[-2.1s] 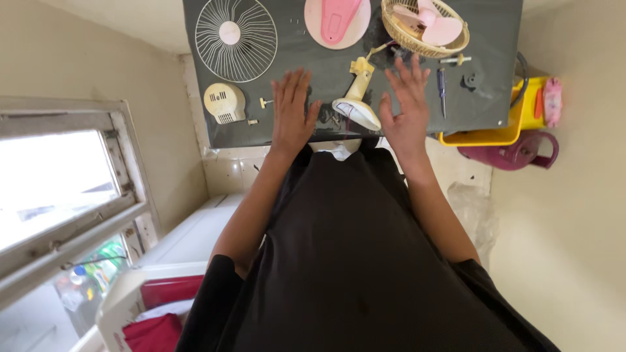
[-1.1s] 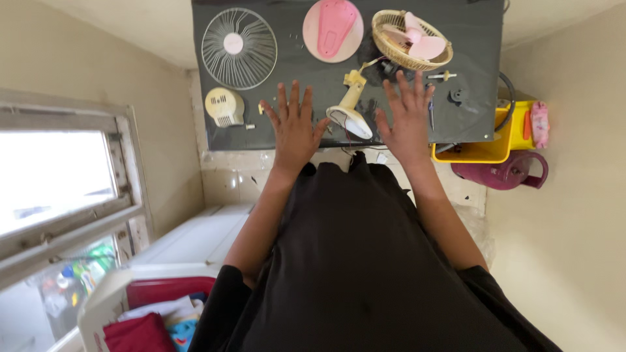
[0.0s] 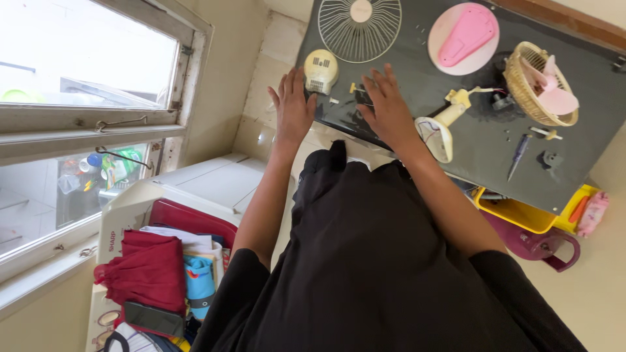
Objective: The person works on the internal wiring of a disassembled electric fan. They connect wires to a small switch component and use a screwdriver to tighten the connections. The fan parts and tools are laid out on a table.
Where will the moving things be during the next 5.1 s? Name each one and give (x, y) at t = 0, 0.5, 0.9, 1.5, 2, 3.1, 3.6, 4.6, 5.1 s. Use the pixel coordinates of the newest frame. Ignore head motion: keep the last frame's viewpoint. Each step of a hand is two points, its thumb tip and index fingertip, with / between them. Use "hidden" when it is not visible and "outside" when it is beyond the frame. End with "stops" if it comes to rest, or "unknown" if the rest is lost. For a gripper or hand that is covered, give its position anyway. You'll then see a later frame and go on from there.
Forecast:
cream vented motor cover: (320, 71) (308, 71) (305, 71) (294, 74) (282, 78) (285, 95) (312, 89) stops
left hand: (314, 98)/(299, 70) (300, 93)/(285, 59) (296, 95)/(285, 59) (283, 101)/(265, 63) (273, 101)/(258, 67) (292, 102)/(275, 70) (373, 129)/(372, 100) (411, 139)/(419, 123) (418, 136)/(418, 131)
right hand: (360, 109)/(365, 79) (321, 92)/(325, 55) (313, 88)/(319, 51) (304, 88)/(304, 53) (288, 87)/(289, 56) (319, 97)/(325, 64) (413, 109)/(432, 79) (432, 148)/(435, 139) (429, 141)/(432, 135)

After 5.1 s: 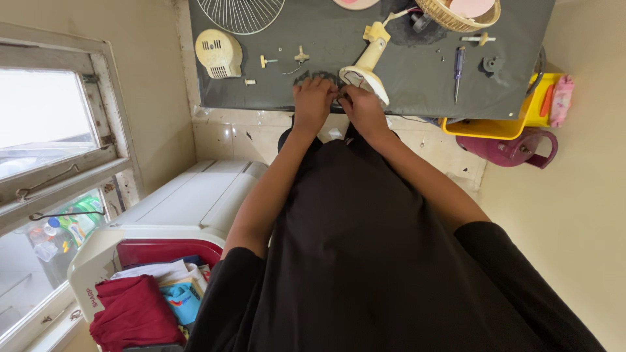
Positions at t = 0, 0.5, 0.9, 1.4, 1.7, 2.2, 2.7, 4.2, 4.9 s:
small brown switch component: (338, 94) (354, 100) (366, 98) (371, 94) (370, 92) (386, 92) (380, 94) (372, 102) (391, 81)
left hand: (334, 95)/(333, 90) (351, 101)/(348, 95) (368, 97)/(369, 91) (378, 93)/(381, 85) (378, 94)/(378, 86) (356, 92)/(346, 75) (367, 94)/(350, 73) (363, 96)/(357, 84) (372, 111)/(374, 93)
right hand: (340, 100)/(342, 93) (359, 105)/(362, 95) (377, 111)/(379, 98) (387, 109)/(388, 95) (387, 104)/(386, 91) (395, 101)/(397, 90) (391, 104)/(393, 93) (391, 109)/(392, 100) (407, 88)/(407, 75)

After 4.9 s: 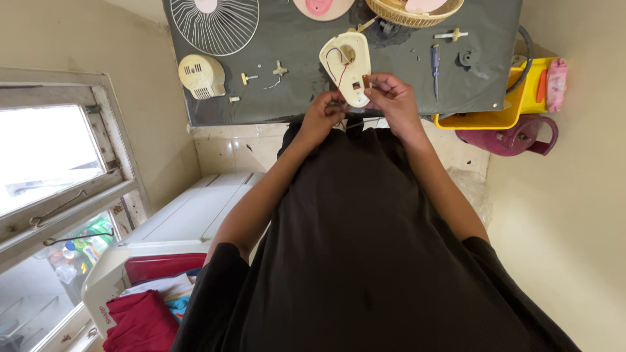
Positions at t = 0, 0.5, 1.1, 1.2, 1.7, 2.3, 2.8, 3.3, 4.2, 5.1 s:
small brown switch component: (367, 82) (370, 78) (371, 81) (370, 82) (371, 84) (372, 83) (386, 92) (377, 88) hidden (368, 86)
black power cord: (344, 121) (344, 122) (346, 111) (346, 111) (346, 108) (356, 104) (355, 101) (357, 101) (352, 97) (359, 98)
left hand: (343, 115)/(343, 97) (338, 122)/(338, 107) (342, 100)/(337, 86) (345, 97)/(340, 83) (342, 84)/(319, 64) (342, 76)/(343, 72) (340, 73)/(341, 71) (344, 76)/(343, 71) (353, 89)/(340, 67) (359, 87)/(344, 65)
right hand: (368, 90)/(366, 78) (370, 87)/(370, 75) (372, 89)/(369, 79) (372, 90)/(370, 79) (372, 91)/(370, 80) (373, 93)/(373, 83) (389, 92)/(383, 84) (367, 89)/(369, 85) (380, 83)/(368, 73) (364, 96)/(370, 80)

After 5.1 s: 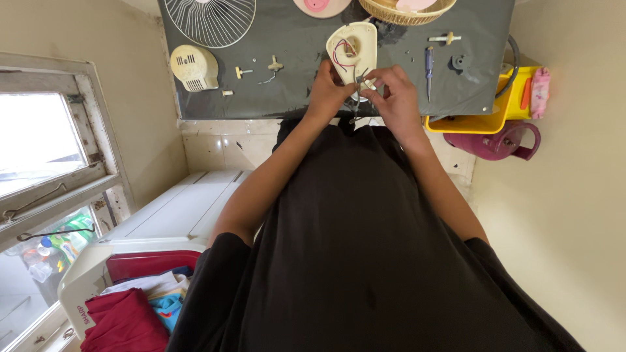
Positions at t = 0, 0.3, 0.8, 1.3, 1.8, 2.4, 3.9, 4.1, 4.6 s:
small brown switch component: (368, 83) (370, 83) (373, 83) (361, 82) stops
black power cord: (357, 96) (355, 95) (353, 95) (354, 98) (355, 100) (351, 103) stops
left hand: (357, 85)/(343, 62) (353, 83)/(341, 61) (352, 85)/(340, 60) (354, 84)/(342, 60) (356, 85)/(344, 62) (353, 84)/(340, 64) (347, 74)/(332, 64) (344, 72)/(333, 64) (341, 68)/(336, 67)
right hand: (363, 93)/(369, 77) (367, 89)/(376, 80) (371, 86)/(374, 80) (365, 84)/(369, 78) (361, 82)/(366, 78) (355, 81)/(360, 79) (357, 88)/(361, 81) stops

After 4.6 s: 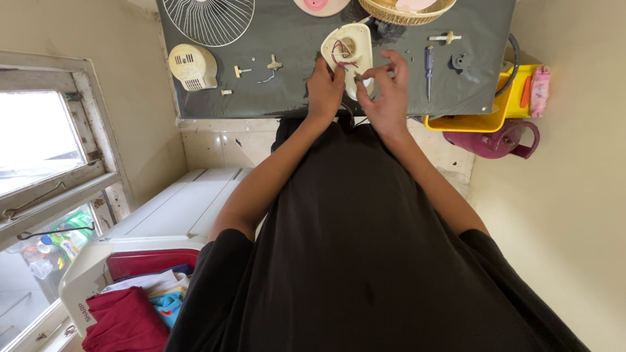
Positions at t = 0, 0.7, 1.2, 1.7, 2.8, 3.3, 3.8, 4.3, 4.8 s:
small brown switch component: (358, 78) (359, 83) (368, 75) (378, 82) hidden hidden hidden hidden hidden
black power cord: (347, 102) (348, 104) (347, 107) (340, 100) (347, 95) (349, 94) (346, 84) (344, 82) (337, 85)
left hand: (341, 64)/(336, 64) (346, 62)/(337, 58) (347, 71)/(339, 61) (341, 73)/(335, 64) (342, 78)/(340, 57) (342, 76)/(327, 54) (341, 82)/(330, 50) (344, 71)/(338, 53) (332, 82)/(336, 64)
right hand: (360, 85)/(366, 77) (356, 92)/(360, 84) (363, 79)/(366, 67) (368, 85)/(377, 77) (358, 82)/(355, 72) (359, 85)/(358, 75) (359, 64)/(362, 55) (360, 55)/(364, 48) (362, 51)/(364, 47)

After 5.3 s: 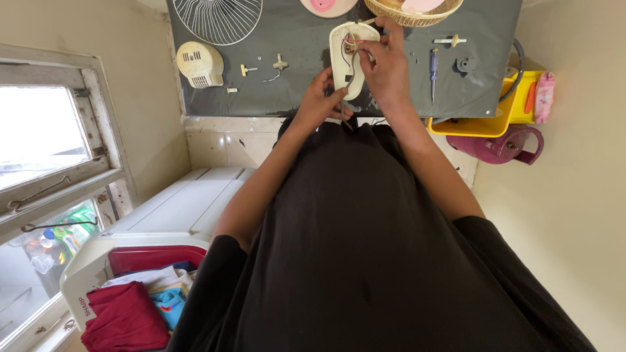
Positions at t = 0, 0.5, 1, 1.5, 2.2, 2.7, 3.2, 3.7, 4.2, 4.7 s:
cream fan stand housing: (351, 59) (353, 61) (354, 68) (358, 74) (358, 73) (359, 70) stops
black power cord: (348, 84) (345, 81) (341, 69) (342, 71) (342, 73) (342, 70) (341, 69) (343, 70) (352, 68) (352, 69)
left hand: (345, 90)/(337, 66) (339, 88)/(340, 65) (330, 61)/(331, 58) (328, 28)/(333, 27) (340, 34)/(352, 27) (351, 41)/(350, 30) (350, 40)/(345, 27) (352, 42)/(345, 22) (359, 49)/(359, 27) (358, 51)/(357, 36)
right hand: (360, 53)/(360, 46) (364, 60)/(360, 48) (360, 66)/(356, 49) (364, 68)/(354, 54) (368, 57)/(366, 58) (368, 57)/(371, 46) (361, 52)/(366, 47) (353, 62)/(362, 53) (360, 53)/(377, 53) (361, 56)/(380, 32)

